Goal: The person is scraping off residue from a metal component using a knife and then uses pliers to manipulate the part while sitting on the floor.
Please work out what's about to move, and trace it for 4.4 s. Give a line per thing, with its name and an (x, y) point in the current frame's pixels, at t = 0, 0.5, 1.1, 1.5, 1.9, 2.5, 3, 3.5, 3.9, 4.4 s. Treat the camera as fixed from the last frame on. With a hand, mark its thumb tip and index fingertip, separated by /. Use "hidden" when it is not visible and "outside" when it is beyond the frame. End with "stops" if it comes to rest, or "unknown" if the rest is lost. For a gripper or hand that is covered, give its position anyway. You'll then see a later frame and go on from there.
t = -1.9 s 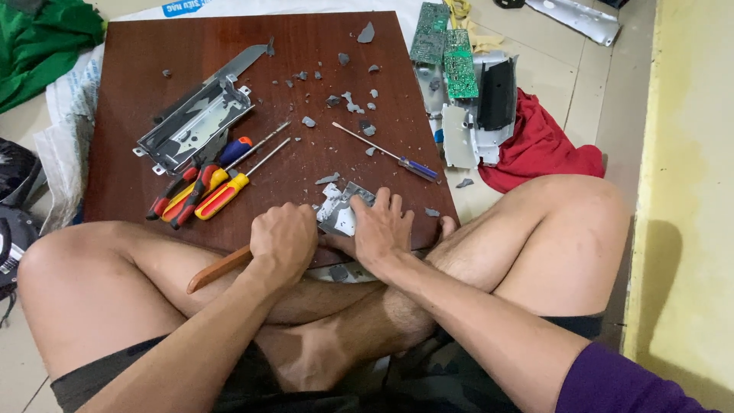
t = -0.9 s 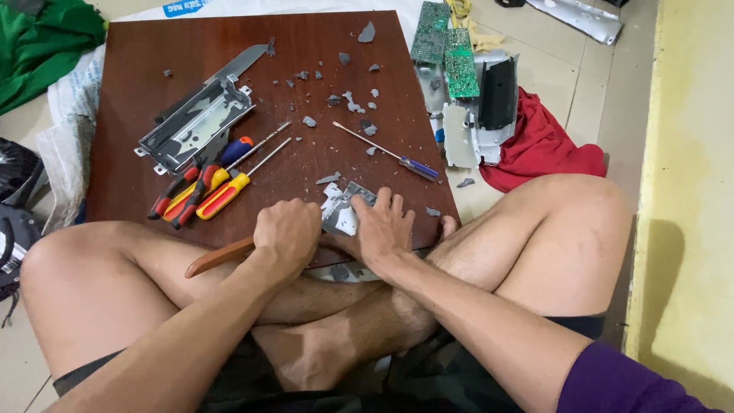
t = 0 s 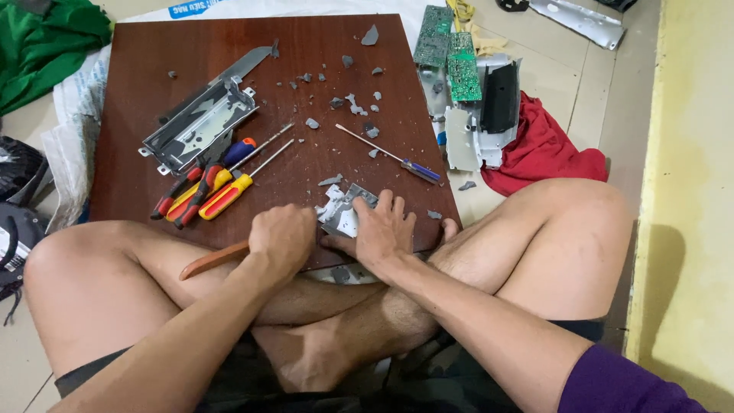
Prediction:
wooden-handled knife: (240, 250) (228, 250) (221, 244) (238, 209) (253, 189) (280, 162) (259, 175) (259, 186) stops
left hand: (293, 228)/(298, 235) (286, 227)/(291, 230) (288, 217)/(295, 213) (299, 221)/(310, 223) (313, 215)/(319, 219) (319, 213)/(326, 220) (312, 213)/(320, 216) (312, 214)/(318, 219) (310, 219)/(316, 222) (305, 215)/(308, 221)
right hand: (326, 237)/(355, 217) (321, 239)/(355, 215) (357, 245)/(357, 206) (351, 252)/(359, 216) stops

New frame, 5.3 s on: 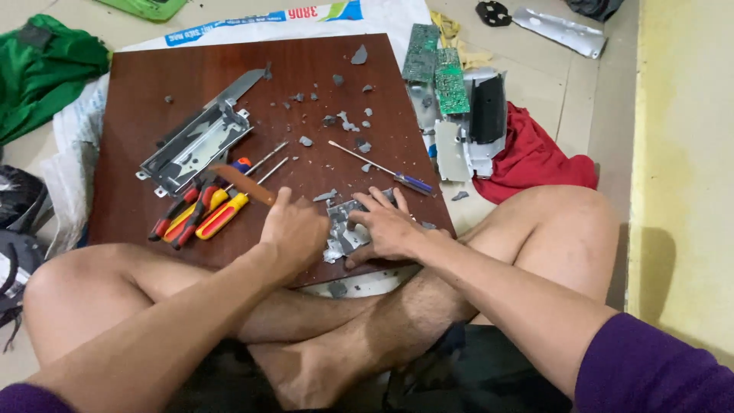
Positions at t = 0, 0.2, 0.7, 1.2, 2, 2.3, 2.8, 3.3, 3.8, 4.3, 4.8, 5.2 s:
wooden-handled knife: (262, 194) (258, 196) (251, 197) (260, 191) (254, 183) (244, 221) (242, 273) (248, 273) (249, 269) (252, 262) (257, 270) (253, 262)
left hand: (312, 231)/(311, 232) (310, 233)/(308, 234) (303, 219)/(303, 225) (302, 222)/(302, 229) (300, 222)/(300, 227) (301, 234)/(303, 243) (302, 237)/(301, 246) (303, 236)/(305, 244) (303, 238)/(307, 242) stops
right hand: (344, 270)/(351, 231) (342, 268)/(351, 231) (343, 267)/(351, 229) (340, 266)/(352, 228) (342, 266)/(350, 229) (333, 252)/(351, 220) (357, 247)/(357, 228) (347, 249)/(361, 226) (327, 258)/(359, 228) (323, 259)/(362, 228) (324, 257)/(360, 222) (330, 254)/(363, 225)

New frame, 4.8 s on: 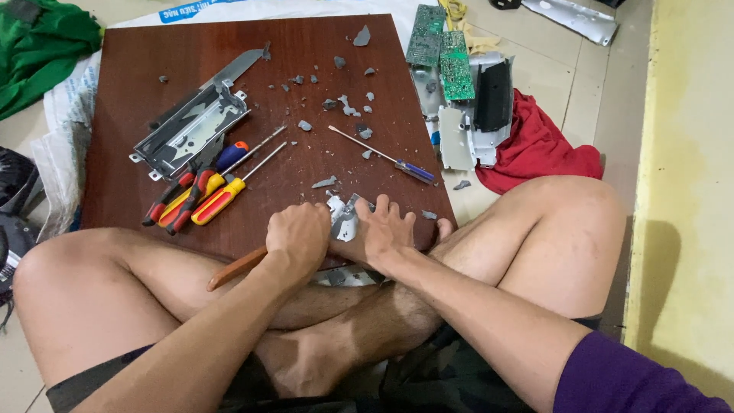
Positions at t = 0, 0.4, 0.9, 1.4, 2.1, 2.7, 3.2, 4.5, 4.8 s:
wooden-handled knife: (255, 258) (250, 250) (259, 258) (267, 267) (267, 262) (267, 258) (272, 261) (260, 269) (265, 263)
left hand: (310, 228)/(309, 226) (306, 228)/(309, 228) (317, 198)/(314, 203) (335, 219)/(326, 228) (331, 221)/(331, 231) (331, 223)/(338, 228) (329, 217)/(329, 220) (329, 215)/(326, 223) (321, 215)/(320, 226)
right hand: (323, 246)/(360, 211) (329, 243)/(363, 214) (360, 222)/(370, 213) (356, 228)/(361, 236) stops

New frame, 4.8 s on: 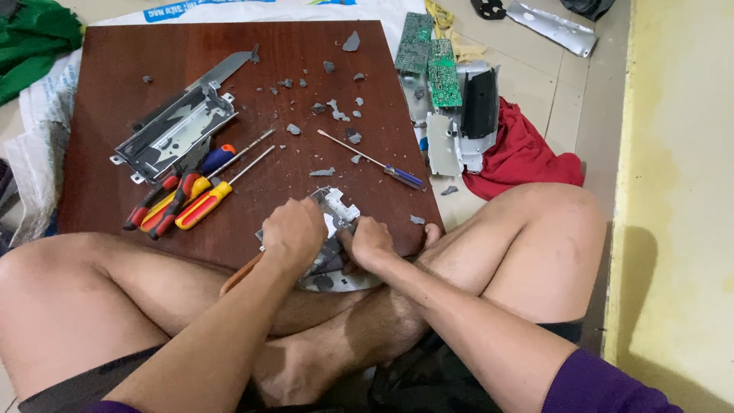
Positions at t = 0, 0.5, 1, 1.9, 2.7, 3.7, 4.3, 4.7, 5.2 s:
wooden-handled knife: (249, 267) (211, 272) (233, 230) (221, 260) (222, 259) (231, 266) (231, 259) (222, 255) (229, 256)
small metal casing with gray residue: (328, 223) (321, 229) (346, 204) (337, 213) stops
left hand: (306, 219)/(306, 230) (304, 217)/(295, 218) (277, 213)/(282, 209) (293, 236)/(290, 240) (288, 225)/(287, 235) (291, 237)/(293, 242) (290, 240)/(289, 238) (281, 224)/(282, 229) (289, 227)/(289, 233)
right hand: (338, 236)/(348, 239) (341, 231)/(349, 233) (369, 207)/(377, 195) (355, 215)/(357, 189) stops

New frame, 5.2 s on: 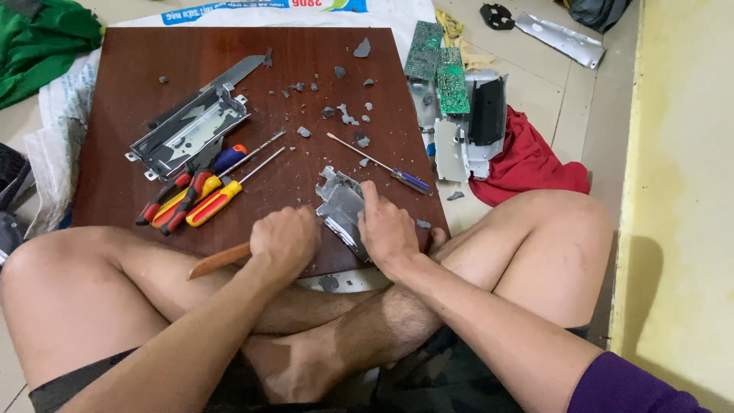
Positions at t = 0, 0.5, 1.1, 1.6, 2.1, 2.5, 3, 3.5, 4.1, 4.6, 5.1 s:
wooden-handled knife: (242, 252) (195, 227) (193, 229) (221, 241) (224, 247) stops
small metal casing with gray residue: (345, 209) (357, 204) (362, 210) (362, 210) (362, 210) (361, 214) (367, 204) (367, 217) (363, 212) (357, 205) (355, 207)
thin blue-handled screwdriver: (378, 163) (378, 163) (371, 164) (385, 164) (279, 206) (281, 216) (298, 219) (303, 222) stops
red and black pliers: (185, 186) (185, 186) (185, 186) (185, 186) (185, 186) (185, 186) (185, 186) (188, 177) (217, 190) (310, 214) (295, 220)
left hand: (301, 226)/(300, 232) (258, 219)/(258, 211) (263, 222)/(257, 211) (291, 241)/(285, 223) (316, 217)/(315, 222) (287, 231)/(277, 228) (293, 244)/(285, 239) (226, 205)/(209, 192) (203, 208)/(191, 190) (297, 233)/(291, 226) (271, 244)/(273, 245)
right hand: (365, 216)/(367, 189) (369, 210)/(383, 199) (382, 181)/(397, 186) (399, 198)/(411, 192) (315, 252)/(320, 240) (369, 219)/(394, 205) (387, 206)/(394, 201) (384, 213)/(395, 205) (377, 192)/(387, 195) (371, 182)/(386, 183) (373, 174)/(369, 204)

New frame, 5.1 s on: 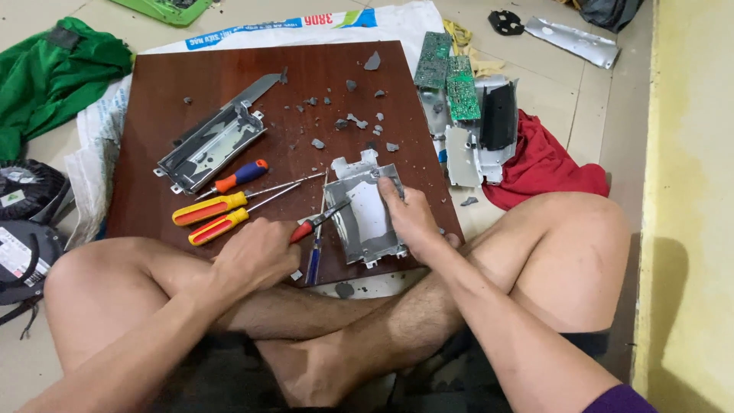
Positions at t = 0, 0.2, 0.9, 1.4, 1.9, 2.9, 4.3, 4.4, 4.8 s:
small metal casing with gray residue: (366, 213) (367, 213) (379, 222) (381, 220) (379, 221) (375, 221) (382, 206) (357, 252) (356, 230)
thin blue-handled screwdriver: (318, 231) (318, 231) (318, 231) (321, 259) (323, 263) (346, 258) (363, 213) hidden hidden
red and black pliers: (306, 227) (309, 228) (245, 210) stops
left hand: (284, 252)/(287, 252) (290, 252)/(292, 248) (309, 240)/(290, 226) (319, 273)/(327, 254) (317, 278)/(325, 264) (350, 300)/(343, 265) (370, 243)/(364, 223) (346, 220)/(339, 194) (329, 252)/(332, 245)
right hand: (382, 180)/(380, 210) (383, 185)/(380, 208) (379, 224)/(405, 210) (380, 220)/(413, 204) (381, 224)/(406, 208) (376, 225)/(405, 213) (383, 220)/(409, 213) (361, 240)/(377, 227) (355, 236)/(384, 226)

